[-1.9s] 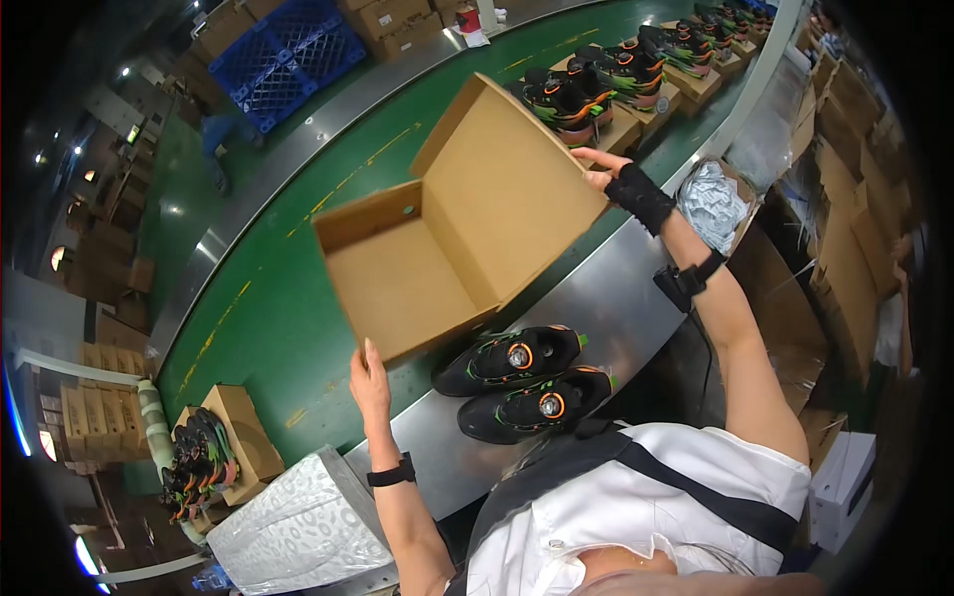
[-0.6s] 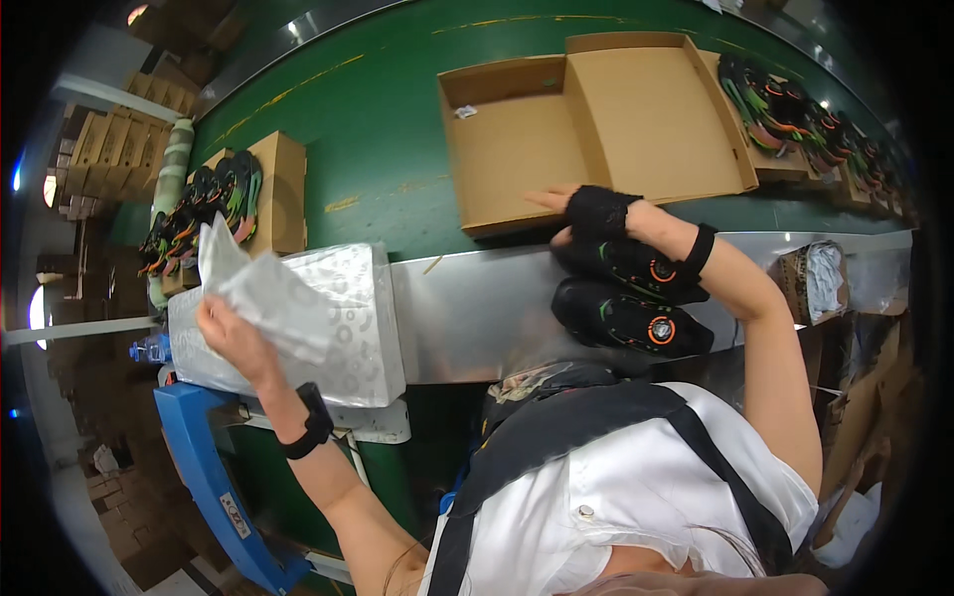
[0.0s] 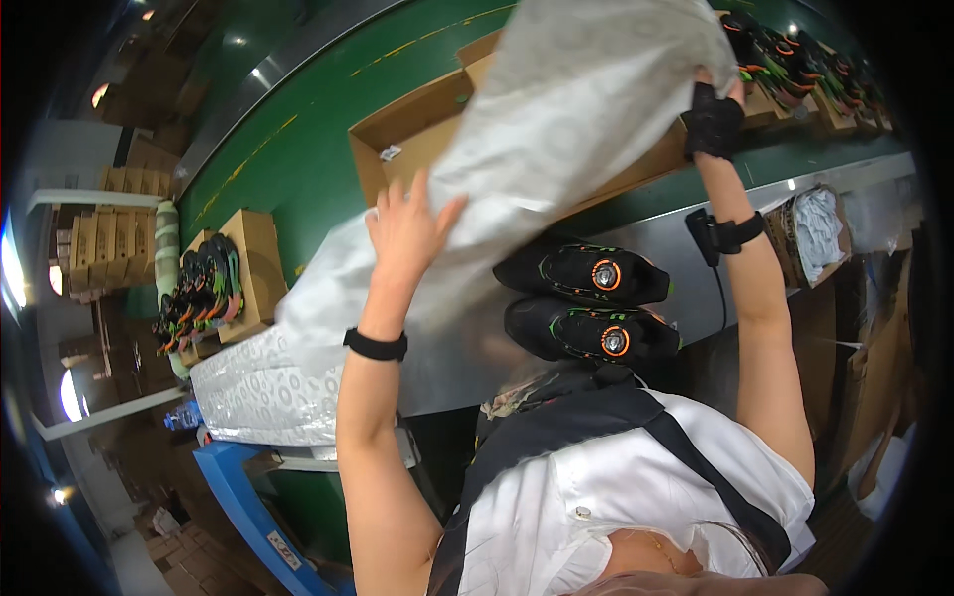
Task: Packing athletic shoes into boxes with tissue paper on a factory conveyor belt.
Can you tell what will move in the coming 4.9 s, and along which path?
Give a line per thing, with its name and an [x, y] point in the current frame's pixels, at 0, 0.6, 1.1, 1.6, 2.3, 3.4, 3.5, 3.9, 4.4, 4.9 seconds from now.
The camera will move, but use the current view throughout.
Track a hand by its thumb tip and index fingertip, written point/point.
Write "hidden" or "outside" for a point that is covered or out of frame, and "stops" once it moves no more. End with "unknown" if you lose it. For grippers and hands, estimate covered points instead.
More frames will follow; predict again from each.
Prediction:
brown cardboard shoe box: [462, 127] [462, 127] [462, 127] [462, 127] [462, 127] [462, 127] [462, 127] [462, 127] [462, 127] [392, 151]
white patterned tissue sheet: [507, 164] [512, 145] [494, 155] [444, 152] [470, 157] [371, 200] [371, 200] [380, 173] [322, 197] [322, 197]
black sneaker with green and orange trim: [592, 334] [592, 334] [553, 338] [421, 197] hidden hidden hidden hidden hidden hidden
black sneaker with green and orange trim: [584, 273] [584, 273] [584, 273] [584, 273] [584, 273] [452, 311] [420, 318] [313, 277] [425, 209] [424, 197]
left hand: [456, 204]/[414, 175] [341, 222]/[342, 224] [335, 206]/[327, 218] [300, 202]/[295, 211] [450, 212]/[441, 179] [431, 374]/[375, 299] [403, 378]/[336, 319] [270, 299]/[286, 273] [387, 183]/[412, 184] [346, 198]/[372, 183]
right hand: [695, 68]/[711, 64] [729, 131]/[773, 124] [585, 368]/[601, 320] [416, 190]/[430, 198] [571, 250]/[598, 227] [426, 423]/[421, 442] [456, 259]/[468, 189] [473, 144]/[491, 92] [505, 299]/[505, 267] [500, 228]/[509, 216]

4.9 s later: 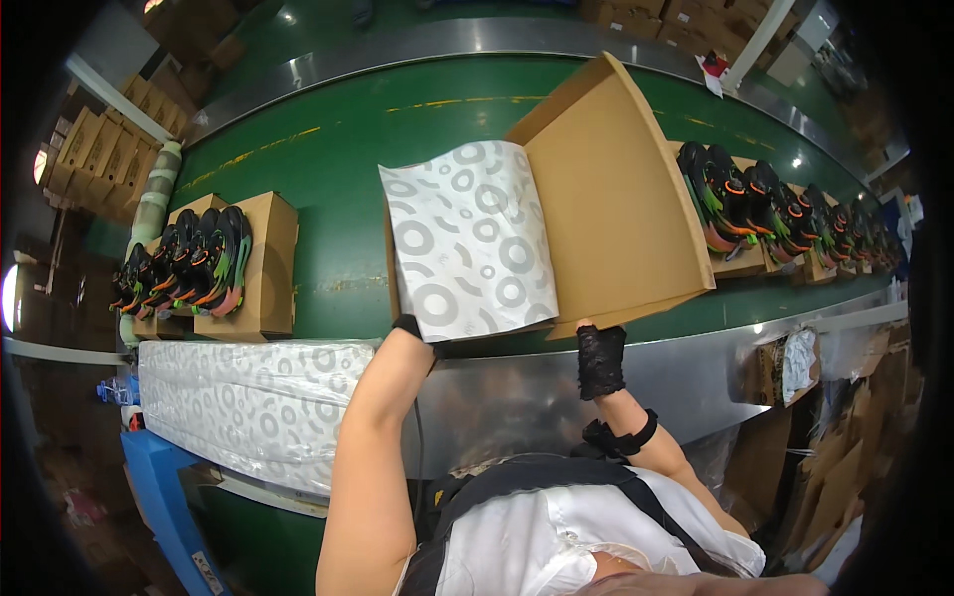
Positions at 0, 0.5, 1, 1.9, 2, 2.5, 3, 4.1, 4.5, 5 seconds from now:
brown cardboard shoe box: [559, 223] [556, 214] [555, 221] [555, 212] [546, 212] [559, 203] [536, 220] [359, 309] [261, 494] hidden
white patterned tissue sheet: [470, 238] [470, 238] [489, 240] [523, 224] [521, 225] [503, 203] [463, 243] hidden hidden hidden
black sneaker with green and orange trim: [490, 259] [508, 248] [521, 313] [508, 244] [502, 247] [487, 220] hidden hidden hidden hidden
black sneaker with green and orange trim: [711, 201] [711, 201] [711, 201] [711, 201] [711, 201] [711, 201] [711, 201] [711, 201] [711, 200] [598, 391]
black sneaker with green and orange trim: [733, 194] [733, 194] [733, 194] [733, 194] [733, 194] [733, 194] [733, 194] [733, 194] [741, 221] [621, 337]
left hand: [444, 238]/[464, 230] [537, 249]/[522, 235] [470, 209]/[472, 215] [474, 208]/[466, 225] [477, 211]/[467, 227] [448, 193]/[448, 205] [353, 259]/[369, 263] [320, 408]/[295, 392] [310, 548]/[288, 529] [370, 403]/[367, 382]
right hand: [581, 320]/[588, 310] [596, 311]/[605, 294] [635, 278]/[659, 256] [599, 225]/[618, 207] [597, 225]/[613, 210] [550, 220]/[565, 181] [607, 291]/[610, 272] [652, 290]/[674, 259] [703, 217]/[707, 201] [635, 409]/[645, 405]

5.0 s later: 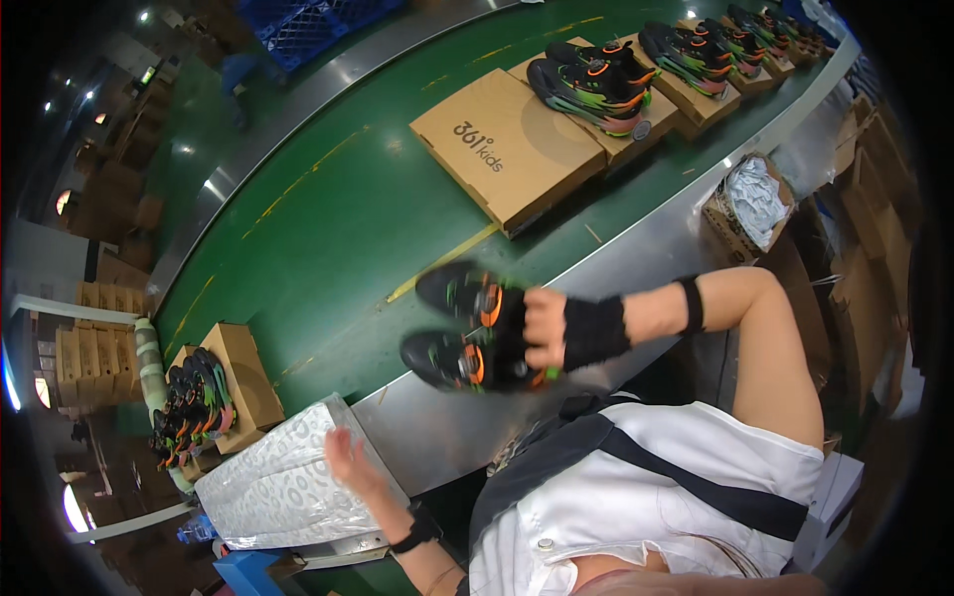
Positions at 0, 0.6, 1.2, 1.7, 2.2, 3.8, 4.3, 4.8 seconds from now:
brown cardboard shoe box: [507, 149] [507, 149] [435, 220] [362, 262] stops
white patterned tissue sheet: hidden hidden hidden hidden [292, 482] [400, 220] [407, 219] [350, 259]
black sneaker with green and orange trim: [470, 362] [494, 397] [494, 397] [494, 397] [494, 397] [494, 397] [478, 391] [345, 288]
black sneaker with green and orange trim: [480, 299] [506, 343] stops
small white desiccant packet: hidden hidden hidden [731, 166] [410, 221] hidden hidden hidden
left hand: [334, 446]/[331, 431] [451, 252]/[430, 238] [443, 316]/[421, 328] [297, 431]/[290, 431] [312, 483]/[300, 482] [315, 327]/[317, 330] [332, 334]/[335, 329] [287, 364]/[291, 357]
right hand: [546, 356]/[550, 348] [486, 235]/[476, 199] [722, 183]/[725, 174] [734, 169]/[734, 170] [392, 235]/[405, 223] [604, 183]/[602, 184] [509, 425]/[526, 419] [373, 279]/[393, 287]

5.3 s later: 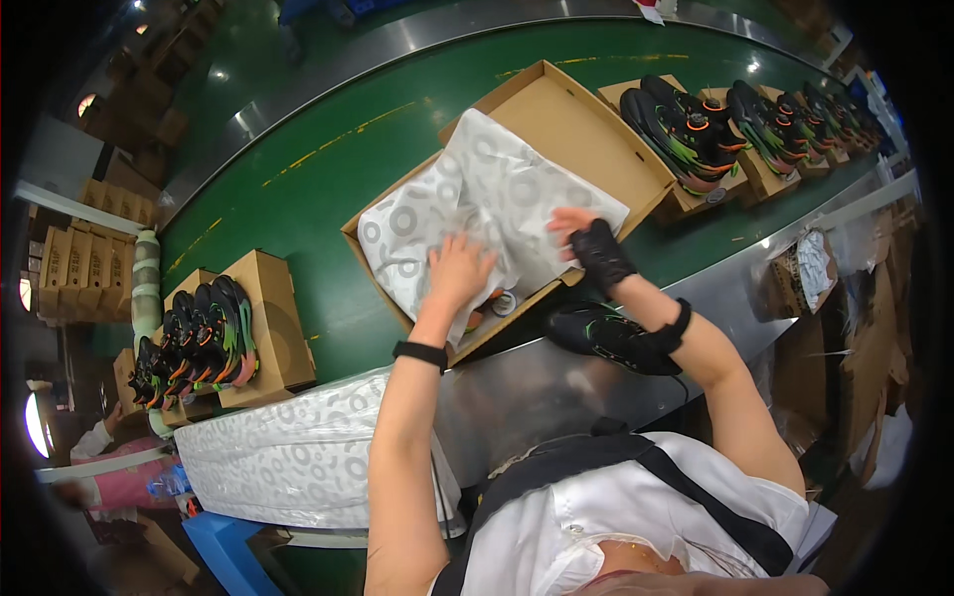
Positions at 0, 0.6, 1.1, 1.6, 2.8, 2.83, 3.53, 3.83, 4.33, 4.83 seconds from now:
brown cardboard shoe box: [514, 209] [514, 209] [514, 209] [514, 209] [522, 181] [520, 184] [509, 191] [505, 187] [510, 189] [453, 255]
white patterned tissue sheet: [477, 216] [428, 249] [430, 253] [491, 223] [491, 223] [491, 223] [491, 223] [491, 223] [472, 251] hidden
black sneaker with green and orange trim: [611, 338] [627, 342] [595, 374] [416, 270] [521, 297] [522, 300] [492, 233] [492, 233] hidden hidden
left hand: [487, 253]/[470, 238] [610, 357]/[628, 307] [601, 393]/[570, 354] [377, 263]/[412, 246] [511, 273]/[490, 253] [512, 274]/[490, 253] [503, 266]/[477, 253] [410, 263]/[427, 245] [499, 312]/[498, 302] [415, 320]/[419, 320]
right hand: [561, 236]/[549, 216] [487, 257]/[499, 223] [483, 248]/[477, 227] [651, 143]/[646, 114] [578, 277]/[583, 247] [579, 275]/[584, 245] [573, 270]/[581, 221] [577, 268]/[577, 232] [579, 280]/[580, 231] [532, 312]/[500, 298]

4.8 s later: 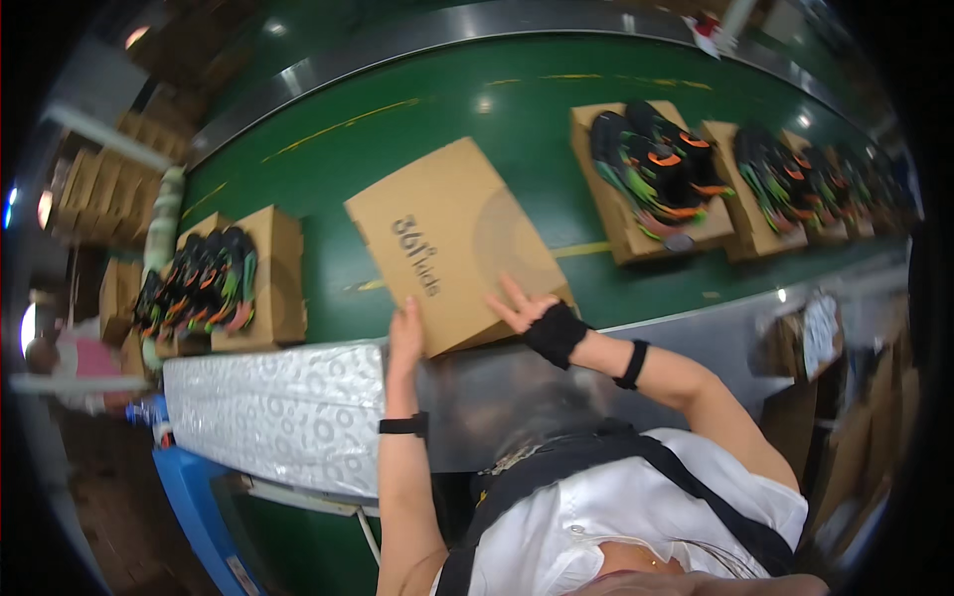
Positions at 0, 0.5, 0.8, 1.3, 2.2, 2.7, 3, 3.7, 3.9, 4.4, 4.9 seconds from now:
brown cardboard shoe box: [455, 246] [493, 306] [561, 366] [390, 422] hidden hidden hidden hidden hidden hidden hidden
brown cardboard shoe box: [653, 194] [653, 194] [653, 194] [653, 194] [653, 194] [660, 186] [614, 188] [624, 225] [600, 217] [597, 216] [590, 267]
white patterned tissue sheet: hidden hidden hidden hidden hidden hidden hidden [286, 445] [286, 445] [283, 447] [491, 253]
black sneaker with green and orange trim: [638, 176] [638, 176] [638, 176] [654, 179] [608, 398] stops
black sneaker with green and orange trim: [674, 152] [674, 152] [674, 152] [695, 153] [613, 337] [624, 354] stops
small white desiccant packet: hidden hidden hidden hidden hidden hidden hidden [600, 255] [530, 259] [530, 259] hidden
left hand: [408, 303]/[414, 304] [444, 378]/[429, 335] [516, 461]/[472, 379] [393, 546]/[372, 507] [490, 295]/[488, 284] [636, 212]/[594, 187] [668, 233]/[614, 181] [399, 348]/[398, 336] [341, 423]/[316, 418] [245, 453]/[246, 449] [621, 229]/[568, 188]
right hand: [522, 316]/[492, 296] [556, 312]/[569, 248] [550, 282]/[580, 255] [636, 181]/[643, 174] [650, 391]/[659, 380] [686, 296]/[705, 252] [635, 293]/[660, 251] [597, 284]/[598, 226] [573, 320]/[564, 282] [568, 333]/[551, 301] [635, 214]/[643, 180]

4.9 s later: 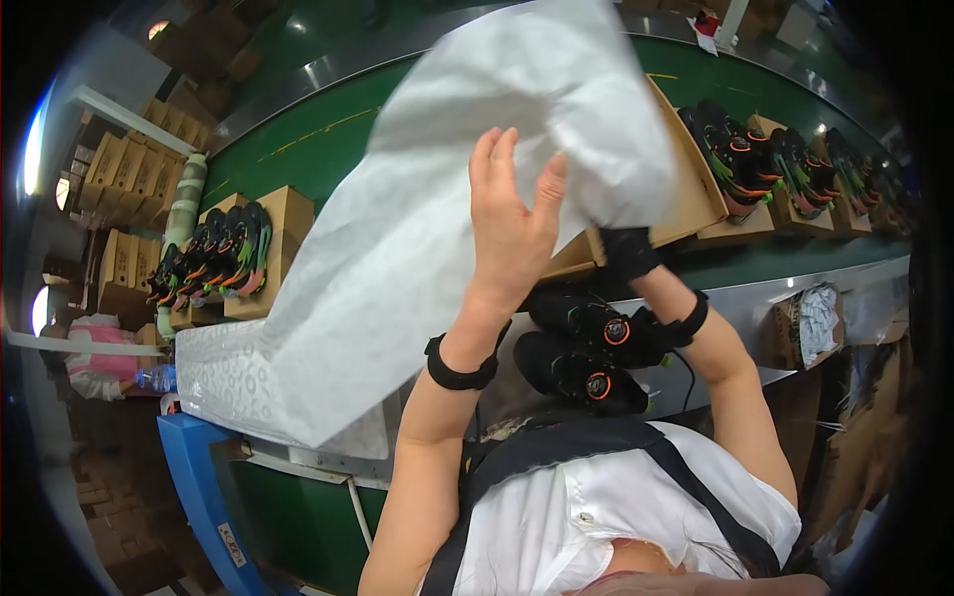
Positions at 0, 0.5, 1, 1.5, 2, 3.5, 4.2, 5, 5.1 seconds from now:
white patterned tissue sheet: [462, 209] [587, 160] [565, 192] [515, 190] [510, 178] [435, 208] [421, 208] [476, 162] [438, 178]
black sneaker with green and orange trim: [578, 374] [578, 374] [582, 373] [493, 318] hidden hidden hidden hidden hidden
black sneaker with green and orange trim: [596, 325] [596, 325] [596, 325] [596, 325] [596, 325] [520, 373] [364, 345] [415, 229] [446, 212]
left hand: [553, 171]/[512, 143] [416, 226]/[384, 220] [417, 230]/[419, 227] [384, 253]/[382, 242] [476, 230]/[467, 215] [484, 334]/[466, 322] [296, 325]/[319, 316] [356, 210]/[378, 211] [388, 201]/[408, 213]
right hand: [593, 177]/[604, 149] [747, 186]/[753, 179] [632, 400]/[647, 386] [571, 306]/[584, 326] [476, 235]/[465, 239] [527, 332]/[530, 326] [491, 218]/[479, 172] [542, 186]/[553, 176] [516, 235]/[524, 209]

